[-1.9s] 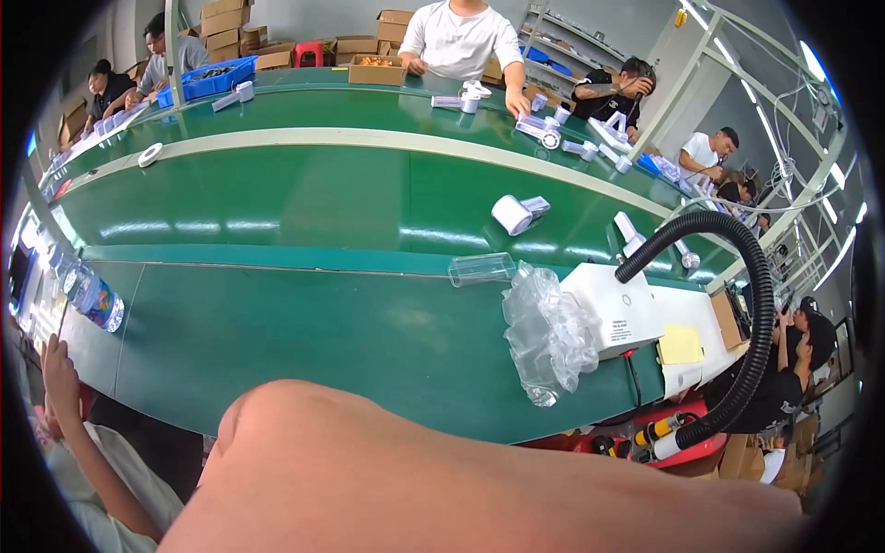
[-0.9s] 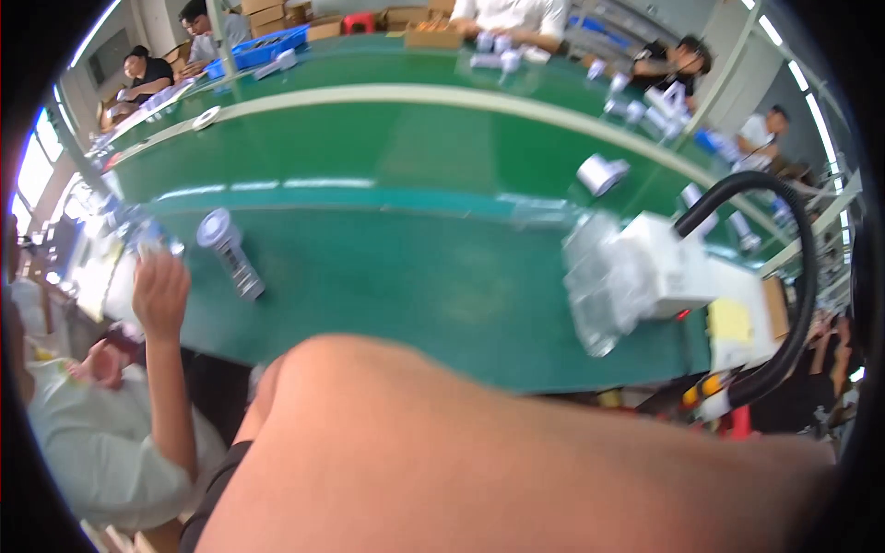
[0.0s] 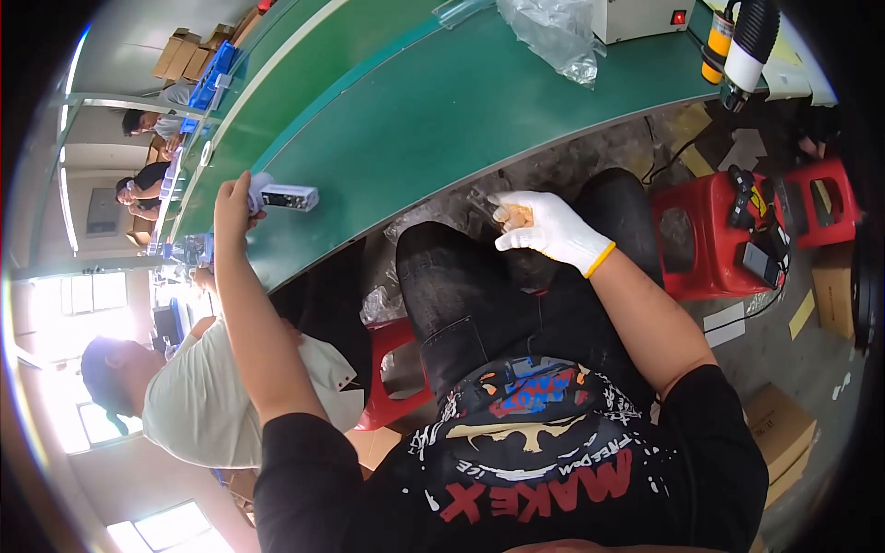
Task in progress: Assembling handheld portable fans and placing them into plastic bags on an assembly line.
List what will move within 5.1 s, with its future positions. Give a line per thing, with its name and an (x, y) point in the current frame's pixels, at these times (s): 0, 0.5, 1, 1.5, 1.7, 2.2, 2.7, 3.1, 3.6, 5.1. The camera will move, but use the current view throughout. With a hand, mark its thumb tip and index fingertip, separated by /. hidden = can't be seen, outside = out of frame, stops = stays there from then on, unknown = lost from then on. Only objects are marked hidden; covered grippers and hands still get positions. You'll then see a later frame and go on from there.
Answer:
lavender handheld fan: (281, 196) (368, 248) (430, 256) (432, 273) (437, 278) (436, 299) (415, 309) (333, 37) outside outside
clear plastic handle cover: (488, 205) (474, 254) (476, 262) (465, 279) (475, 286) (470, 305) (459, 315) hidden hidden hidden
left hand: (250, 173)/(254, 188) (313, 243)/(308, 233) (379, 276)/(372, 230) (373, 250)/(376, 228) (383, 254)/(390, 236) (381, 271)/(411, 265) (384, 309)/(405, 277) (305, 56)/(311, 62) outside (510, 252)/(502, 232)
right hand: (503, 244)/(494, 207) (490, 278)/(482, 235) (475, 284)/(472, 244) (469, 297)/(448, 295) (470, 328)/(448, 313) (492, 296)/(468, 266) (465, 325)/(464, 292) (467, 253)/(470, 243) (477, 245)/(484, 236) (499, 214)/(487, 225)

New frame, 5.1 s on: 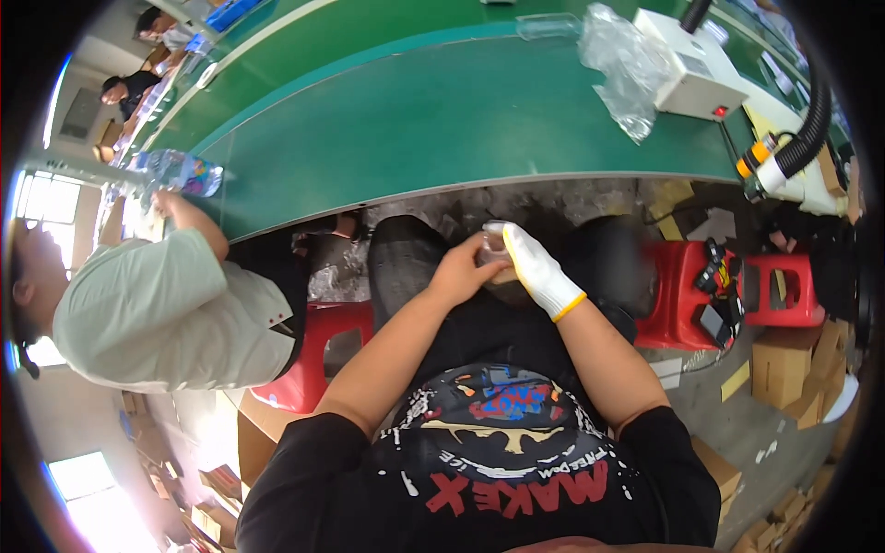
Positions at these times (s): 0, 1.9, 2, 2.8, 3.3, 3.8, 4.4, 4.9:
clear plastic handle cover: (494, 245) (698, 235) (690, 226) (536, 242) (541, 236) (533, 237) stops
left hand: (503, 265)/(498, 244) (513, 272)/(507, 261) (508, 270)/(503, 260) (505, 265)/(508, 262) (504, 261)/(504, 258) (505, 261)/(503, 259) (492, 270)/(496, 262) (496, 266)/(495, 262)
right hand: (506, 226)/(486, 233) (684, 238)/(687, 209) (704, 237)/(687, 205) (527, 252)/(529, 248) (526, 249)/(535, 245) (522, 252)/(527, 237) stops

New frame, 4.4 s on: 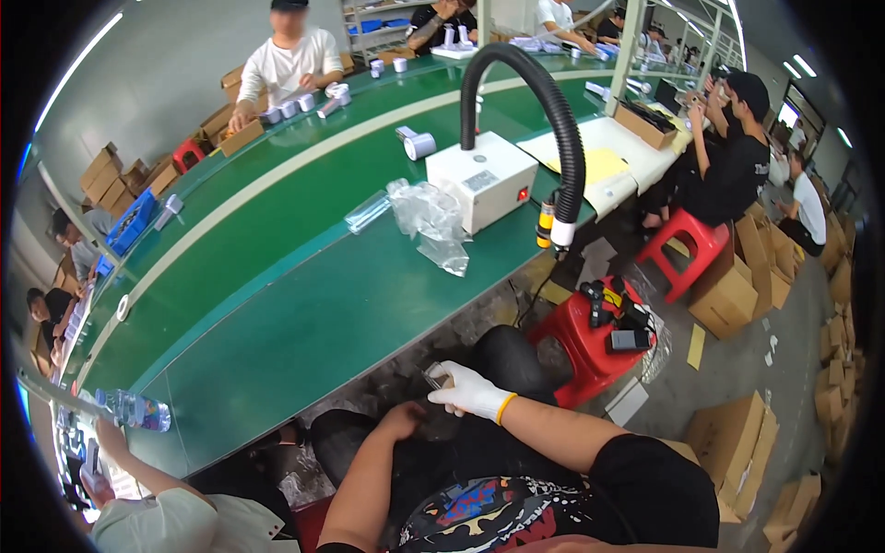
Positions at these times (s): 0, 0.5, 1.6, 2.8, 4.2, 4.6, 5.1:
clear plastic handle cover: (434, 379) (433, 384) (443, 385) (442, 389) (441, 394) (440, 391) (436, 398)
left hand: (422, 422)/(422, 414) (423, 417)/(421, 415) (425, 418)/(425, 414) (427, 416)/(426, 414) (437, 411)/(428, 410) (432, 403)/(431, 400) (432, 406)/(434, 399)
right hand: (433, 401)/(433, 383) (430, 403)/(430, 383) (436, 398)/(432, 382) (433, 401)/(432, 392) (432, 404)/(431, 399) (433, 402)/(434, 397) (433, 411)/(432, 404)

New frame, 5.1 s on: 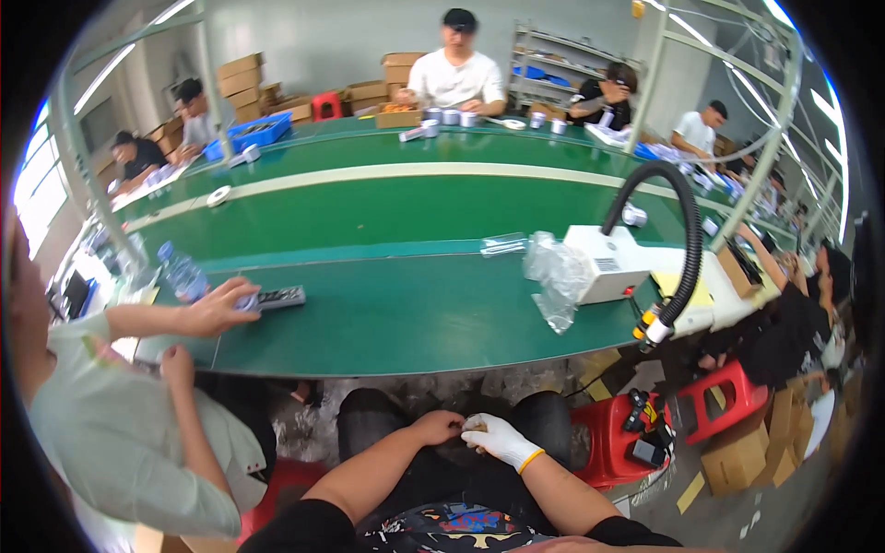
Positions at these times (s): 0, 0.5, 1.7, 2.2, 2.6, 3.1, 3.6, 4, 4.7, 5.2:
lavender handheld fan: (271, 299) (271, 299) (404, 433) (445, 447) (447, 444) (431, 429) (387, 271) (393, 202) (461, 216) (461, 216)
clear plastic handle cover: (472, 426) (484, 415) (484, 428) (480, 449) (469, 445) (448, 449) hidden hidden hidden hidden
clear plastic handle cover: hidden hidden hidden hidden hidden hidden hidden hidden (514, 309) (448, 304)
small clear plastic bag: hidden hidden hidden hidden hidden hidden hidden hidden (519, 306) (455, 314)
clear plastic bag with a cover inside: (556, 304) (556, 304) (556, 304) (556, 304) (556, 304) (556, 304) (556, 304) (556, 304) (541, 320) (510, 304)
left hand: (460, 432)/(464, 428) (273, 328)/(260, 316) (380, 442)/(382, 415) (419, 451)/(431, 444) (430, 452)/(439, 422) (419, 399)/(417, 382) (394, 247)/(369, 235) (391, 194)/(375, 175) (512, 319)/(514, 304) (460, 318)/(448, 281)
right hand: (463, 436)/(464, 430) (477, 433)/(478, 409) (486, 442)/(497, 421) (481, 452)/(483, 430) (472, 450)/(474, 423) (439, 453)/(424, 459) (442, 454)/(425, 447) (433, 443)/(426, 438) (455, 420)/(445, 418) (461, 411)/(451, 409)

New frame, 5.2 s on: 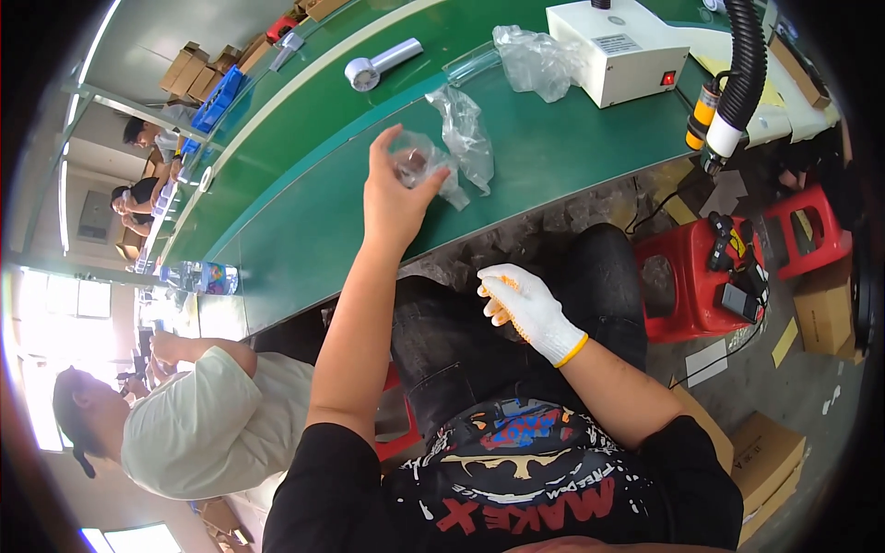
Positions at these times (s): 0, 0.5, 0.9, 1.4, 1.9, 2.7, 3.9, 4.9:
clear plastic handle cover: (418, 163) (474, 344) (478, 323) (668, 218) (662, 208) (555, 248) (491, 270) (494, 272)
small clear plastic bag: (431, 171) (479, 360) (482, 342) (538, 276) hidden hidden hidden hidden
clear plastic bag with a cover inside: (466, 135) (466, 135) (466, 135) (466, 135) (466, 135) (557, 180) (543, 117) (522, 118)
left hand: (439, 173)/(407, 138) (485, 358)/(448, 300) (482, 334)/(465, 293) (519, 301)/(513, 279) (516, 300)/(510, 286) (517, 297)/(518, 285) (510, 137)/(512, 102) (499, 139)/(493, 94)
right hand: (488, 282)/(480, 280) (466, 353)/(455, 304) (481, 321)/(474, 282) (684, 218)/(644, 201) (664, 220)/(663, 194) (576, 229)/(542, 235) (492, 294)/(498, 284) (490, 296)/(499, 295)

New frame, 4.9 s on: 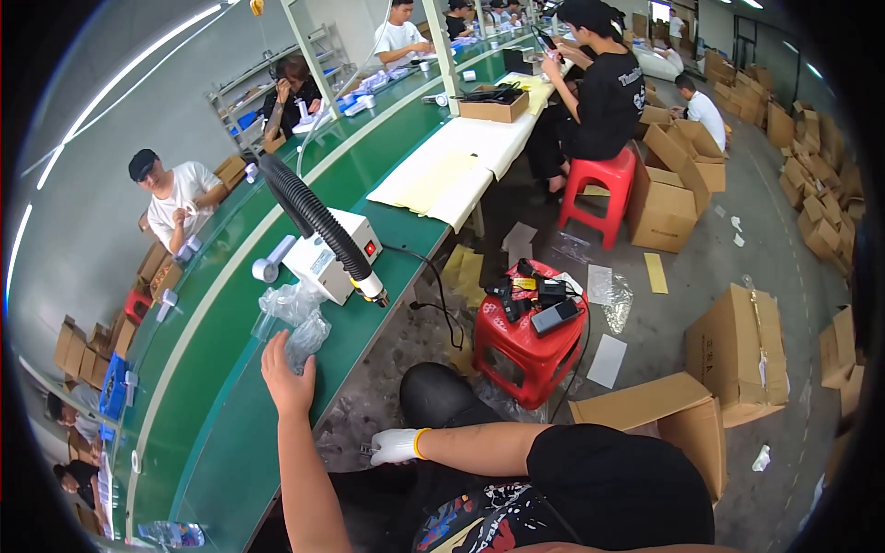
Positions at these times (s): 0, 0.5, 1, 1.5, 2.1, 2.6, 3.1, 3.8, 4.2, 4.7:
lavender handheld fan: hidden hidden hidden hidden (186, 469) (186, 469) (219, 494) (289, 487) (293, 486) (341, 473)
clear plastic handle cover: (369, 447) (389, 429) (398, 397) (392, 398) (396, 397) (407, 397) (406, 411) (367, 473) stops
left hand: (306, 360)/(285, 334) (293, 375)/(269, 354) (332, 395)/(317, 412) (323, 388)/(312, 406) (323, 384)/(317, 401) (263, 399)/(261, 412) (217, 478)/(198, 473) (291, 492)/(259, 497) (297, 495)/(264, 503) (354, 497)/(305, 500)
right hand: (377, 463)/(386, 460) (394, 443)/(403, 436) (390, 408)/(398, 412) (387, 397)/(393, 401) (387, 398)/(393, 401) (400, 404)/(403, 403) (415, 423)/(401, 413) (392, 479)/(360, 458) (393, 475)/(362, 454) (386, 479)/(361, 454)

